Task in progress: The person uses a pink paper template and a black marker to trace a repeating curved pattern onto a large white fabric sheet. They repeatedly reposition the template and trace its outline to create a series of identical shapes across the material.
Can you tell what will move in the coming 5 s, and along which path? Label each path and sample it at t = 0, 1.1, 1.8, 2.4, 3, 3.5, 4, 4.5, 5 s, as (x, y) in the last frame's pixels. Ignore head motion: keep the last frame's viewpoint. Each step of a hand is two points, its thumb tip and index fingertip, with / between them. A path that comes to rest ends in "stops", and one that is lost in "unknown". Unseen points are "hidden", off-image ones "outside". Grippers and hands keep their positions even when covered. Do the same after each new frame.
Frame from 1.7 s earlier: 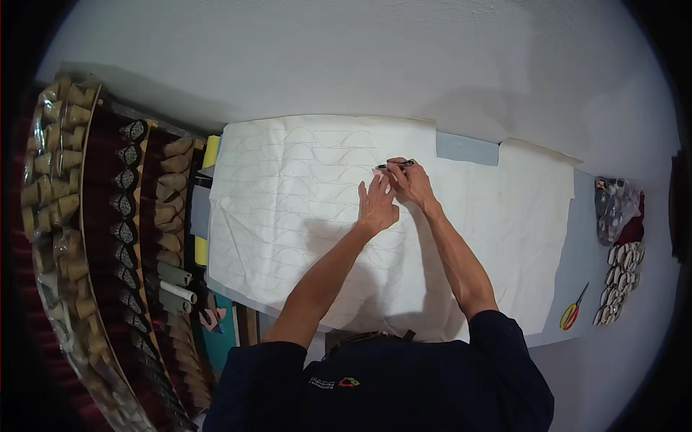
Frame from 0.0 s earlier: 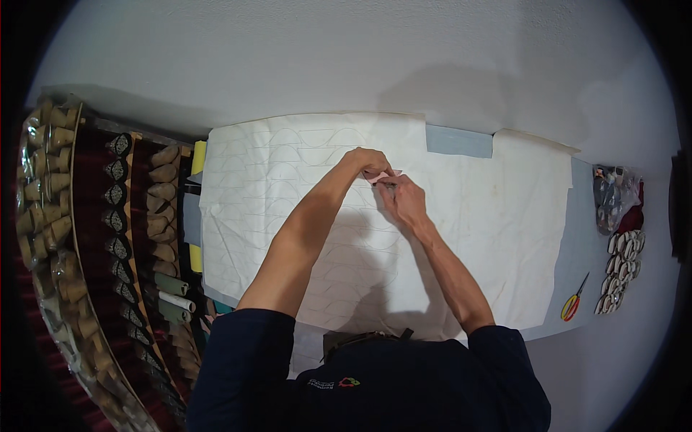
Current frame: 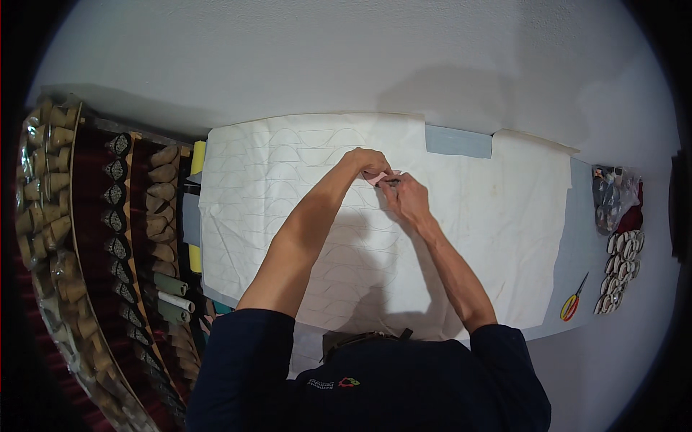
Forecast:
pink semicircular paper template: (383, 177) (366, 286) (366, 286) (366, 286) (366, 286) (366, 286) (366, 286) (372, 284) (375, 257)
black marker pen: (391, 183) (469, 242) (462, 285) (442, 311) (442, 317) (445, 311) (436, 283) (396, 245) (404, 225)
large white fabric sheet: (385, 227) (382, 230) (377, 266) (377, 270) (375, 272) stops
left hand: (376, 175)/(390, 177) (342, 229)/(331, 208) unknown
right hand: (382, 185)/(385, 182) (452, 246)/(476, 227) (444, 290)/(470, 271) (422, 320)/(454, 296) (419, 330)/(452, 301) (426, 318)/(454, 295) (414, 296)/(443, 269) (390, 253)/(398, 237) (394, 231)/(405, 221)

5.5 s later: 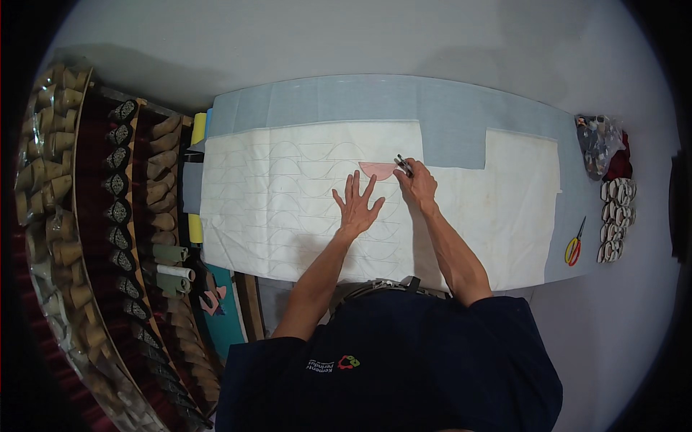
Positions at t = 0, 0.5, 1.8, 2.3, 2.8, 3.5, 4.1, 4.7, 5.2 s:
pink semicircular paper template: (377, 170) (379, 170) (377, 170) (370, 169) (378, 169) (383, 168) (378, 172) (378, 164) (379, 144)
black marker pen: (404, 165) (403, 166) (407, 160) (381, 159) (408, 160) (377, 179) (397, 169) (394, 168) (397, 145)
right hand: (395, 171)/(406, 162) (396, 172)/(403, 163) (401, 155)/(398, 156) (374, 157)/(374, 158) (402, 158)/(403, 161) (369, 178)/(370, 172) (389, 173)/(392, 174) (394, 174)/(401, 165) (394, 154)/(404, 146)

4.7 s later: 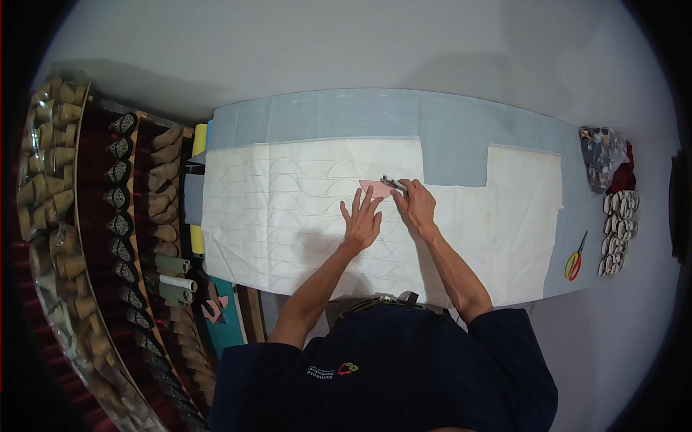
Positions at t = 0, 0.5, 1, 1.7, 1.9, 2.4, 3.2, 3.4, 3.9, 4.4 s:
pink semicircular paper template: (376, 188) (379, 169) (380, 170) (373, 168) (373, 169) (382, 170) (382, 173) (383, 172) (378, 171) (391, 205)
black marker pen: (395, 185) (398, 161) (408, 149) (383, 156) (384, 156) (393, 181) (400, 172) (410, 154) (407, 185) (402, 194)
left hand: (378, 214)/(379, 194) (375, 200)/(370, 168) (375, 200)/(376, 175) (382, 200)/(381, 185) (381, 200)/(383, 183) (372, 170)/(388, 171) (374, 172)/(389, 177) (374, 171)/(389, 173) (388, 203)/(386, 180) (395, 240)/(399, 219)
right hand: (395, 191)/(402, 182) (394, 171)/(404, 161) (401, 157)/(407, 156) (373, 156)/(373, 160) (378, 155)/(381, 158) (386, 177)/(384, 173) (389, 175)/(394, 176) (402, 157)/(407, 163) (411, 191)/(414, 183) (401, 208)/(410, 191)

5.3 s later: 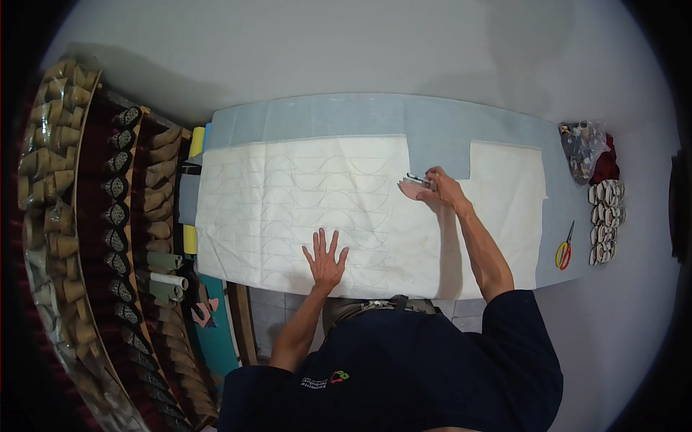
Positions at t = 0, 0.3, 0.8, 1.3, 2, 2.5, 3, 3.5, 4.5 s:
pink semicircular paper template: (412, 189) (411, 186) (402, 91) (516, 218) (531, 211) (383, 254) (385, 244) (380, 251) (377, 269)
black marker pen: (419, 179) (415, 176) (405, 86) (521, 230) (534, 221) (399, 256) (402, 234) (398, 233) (391, 258)
large white fabric sheet: (371, 238) (369, 232) (370, 182) (369, 197) stops
left hand: (347, 251)/(335, 232) (347, 244)/(336, 225) (348, 167)/(331, 148) (330, 212)/(315, 191) unknown
right hand: (417, 198)/(427, 184) (419, 192)/(426, 180) (413, 99)/(422, 95) (511, 221)/(519, 227) (525, 214)/(530, 220) (397, 266)/(406, 254) (392, 250)/(403, 249) (388, 247)/(398, 239) (388, 270)/(397, 262)

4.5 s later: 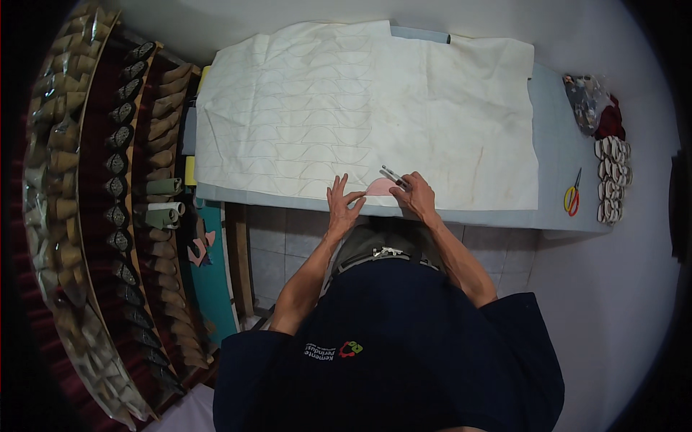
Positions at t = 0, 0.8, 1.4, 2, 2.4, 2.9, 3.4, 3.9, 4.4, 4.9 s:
pink semicircular paper template: (381, 188) (380, 195) (380, 195) (380, 195) (381, 193) (374, 201) (373, 197) (376, 195) (389, 196) hidden
black marker pen: (395, 176) (397, 185) (396, 186) (395, 185) (412, 160) (379, 183) (378, 183) (396, 183) (414, 214) (391, 207)
left hand: (364, 199)/(364, 193) (364, 204)/(362, 201) (363, 203)/(361, 201) (362, 205)/(367, 198) (377, 219)/(382, 205) (387, 237)/(385, 223) (386, 235)/(384, 223) (382, 228)/(388, 208) (376, 212)/(392, 201) (369, 199)/(386, 199)
right hand: (392, 188)/(401, 182) (394, 196)/(400, 193) (393, 196)/(400, 193) (393, 196)/(401, 192) (400, 161)/(400, 167) (369, 188)/(372, 193) (367, 189)/(371, 193) (384, 185)/(386, 182) (406, 210)/(408, 205) (375, 206)/(376, 202)

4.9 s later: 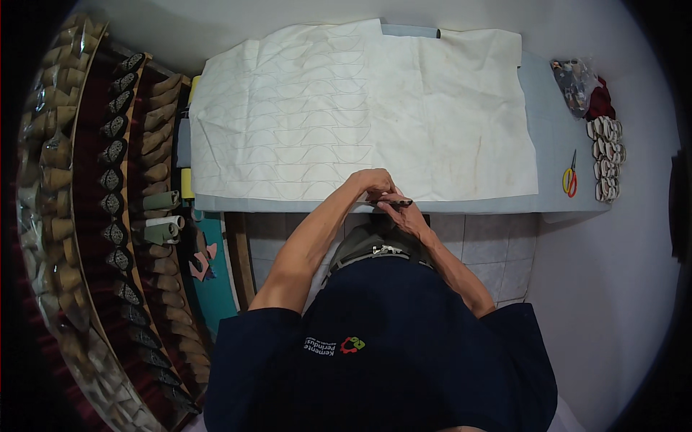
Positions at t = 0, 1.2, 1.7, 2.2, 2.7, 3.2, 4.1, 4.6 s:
pink semicircular paper template: hidden (378, 191) (380, 174) (379, 174) (380, 174) (384, 172) (373, 177) (375, 174)
black marker pen: (396, 203) (397, 189) (398, 170) (400, 171) (399, 172) (415, 144) (378, 160) (381, 156)
left hand: (372, 198)/(388, 197) (371, 199)/(367, 185) (365, 183)/(362, 178) (365, 183)/(362, 179) (367, 181)/(362, 178) (379, 191)/(384, 177) (401, 202)/(390, 185) (400, 204)/(388, 185)
right hand: (380, 204)/(381, 200) (395, 197)/(405, 187) (397, 176)/(404, 171) (398, 177)/(404, 172) (397, 178)/(404, 173) (405, 146)/(406, 151) (368, 166)/(372, 170) (376, 160)/(380, 160)

